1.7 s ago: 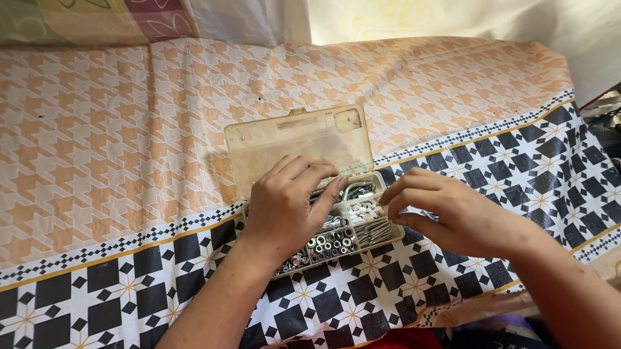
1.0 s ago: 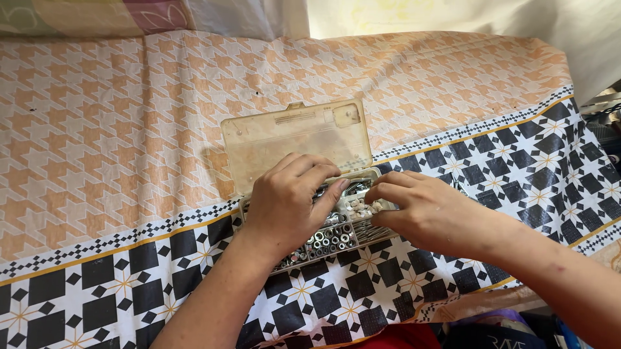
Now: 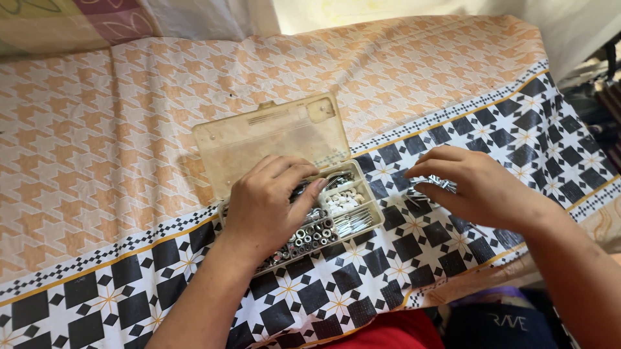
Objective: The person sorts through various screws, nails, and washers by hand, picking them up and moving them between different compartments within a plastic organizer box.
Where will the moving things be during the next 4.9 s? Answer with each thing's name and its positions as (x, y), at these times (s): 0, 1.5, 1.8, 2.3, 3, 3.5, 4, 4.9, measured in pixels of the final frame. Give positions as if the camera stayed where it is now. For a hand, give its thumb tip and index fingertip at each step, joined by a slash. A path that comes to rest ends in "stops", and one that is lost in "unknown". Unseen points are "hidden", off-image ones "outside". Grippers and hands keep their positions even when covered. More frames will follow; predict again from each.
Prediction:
silver nail: hidden (317, 185) (322, 190) (320, 187) (334, 183) (329, 184) (339, 212) hidden
left hand: (320, 182)/(312, 177) (316, 193)/(315, 178) (317, 192)/(318, 183) (315, 194)/(317, 181) (327, 193)/(327, 184) (322, 190)/(321, 180) (312, 179)/(310, 169) (317, 183)/(313, 176)
right hand: (415, 192)/(401, 176) (330, 185)/(330, 177) (322, 196)/(333, 185) (327, 191)/(328, 182) (332, 185)/(330, 176) (343, 192)/(339, 180) (347, 216)/(341, 207) (338, 226)/(331, 220)

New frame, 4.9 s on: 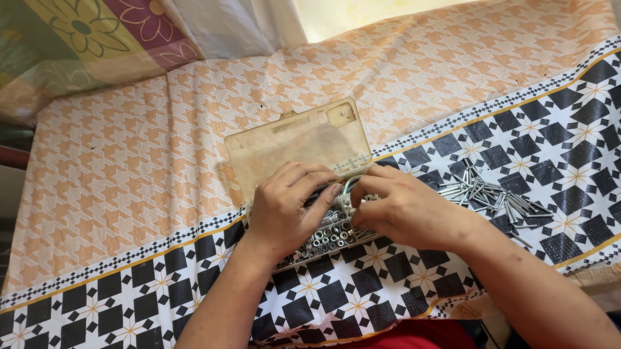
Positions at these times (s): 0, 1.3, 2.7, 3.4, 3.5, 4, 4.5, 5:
left hand: (335, 187)/(331, 180) (340, 191)/(337, 180) (342, 196)/(338, 183) (342, 197)/(338, 182) (342, 198)/(339, 182) (341, 192)/(338, 181) (344, 195)/(342, 184) (352, 192)/(351, 179)
right hand: (361, 229)/(353, 224) (383, 237)/(378, 230) (390, 240)/(355, 224) (399, 244)/(356, 221) (398, 247)/(352, 222) (419, 204)/(407, 187) (471, 221)/(454, 182) (477, 194)/(473, 185)

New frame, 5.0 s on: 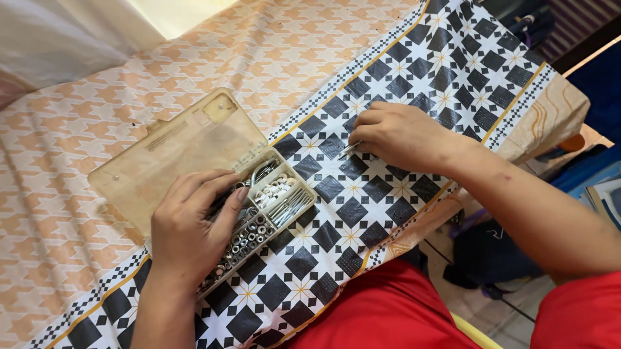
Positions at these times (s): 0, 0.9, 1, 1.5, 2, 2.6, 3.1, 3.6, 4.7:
silver nail: (350, 147) (300, 155) (264, 170) (226, 194) (215, 201) (264, 216) hidden hidden hidden
left hand: (240, 189)/(235, 177) (244, 195)/(232, 177) (242, 196)/(226, 176) (216, 203)/(219, 187) (221, 200)/(213, 184) (207, 200)/(207, 176) (211, 199)/(210, 179) (216, 198)/(214, 180) (218, 200)/(219, 182)
right hand: (359, 147)/(354, 140) (300, 156)/(294, 156) (277, 170)/(268, 169) (229, 201)/(220, 191) (237, 198)/(225, 197) (271, 216)/(264, 212) (279, 222)/(269, 221) (275, 225)/(266, 227) (312, 175)/(296, 180)

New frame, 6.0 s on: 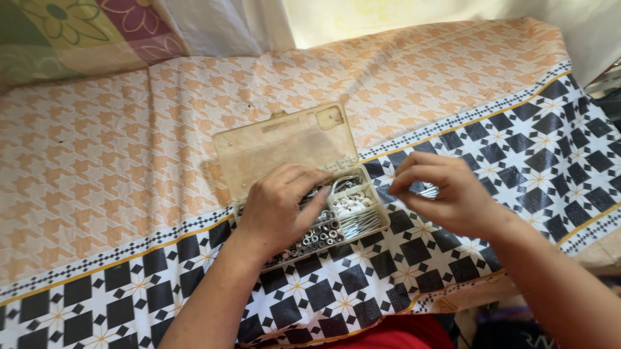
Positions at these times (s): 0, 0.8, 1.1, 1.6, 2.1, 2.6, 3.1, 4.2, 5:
silver nail: (394, 192) (321, 200) (332, 193) (354, 231) hidden hidden hidden hidden hidden
silver nail: hidden hidden hidden hidden hidden hidden hidden (460, 180) (362, 243)
left hand: (327, 189)/(329, 176) (329, 203)/(330, 191) (332, 206)/(325, 188) (295, 169)/(298, 153) (308, 175)/(309, 159) (308, 175)/(310, 161) (309, 174)/(311, 161) (313, 176)/(316, 162) (315, 178)/(316, 165)
right hand: (395, 196)/(392, 197) (338, 202)/(337, 191) (350, 192)/(346, 180) (356, 236)/(350, 231) (354, 237)/(346, 235) (377, 237)/(358, 233) (389, 223)/(366, 220) (464, 184)/(465, 179) (367, 253)/(371, 226)

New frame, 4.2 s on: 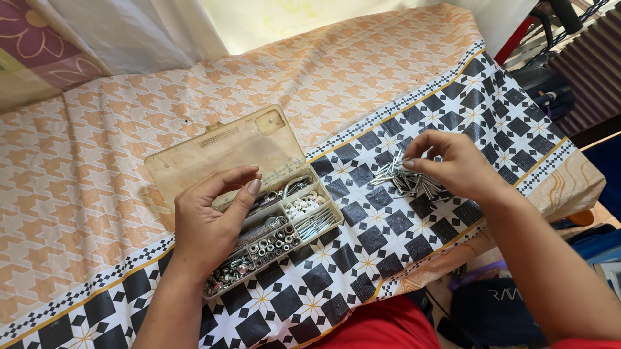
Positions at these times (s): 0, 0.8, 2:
silver nail: (401, 162) (312, 245) (302, 233)
right hand: (405, 165)/(405, 160) (319, 253)/(318, 226) (315, 239)/(305, 236)

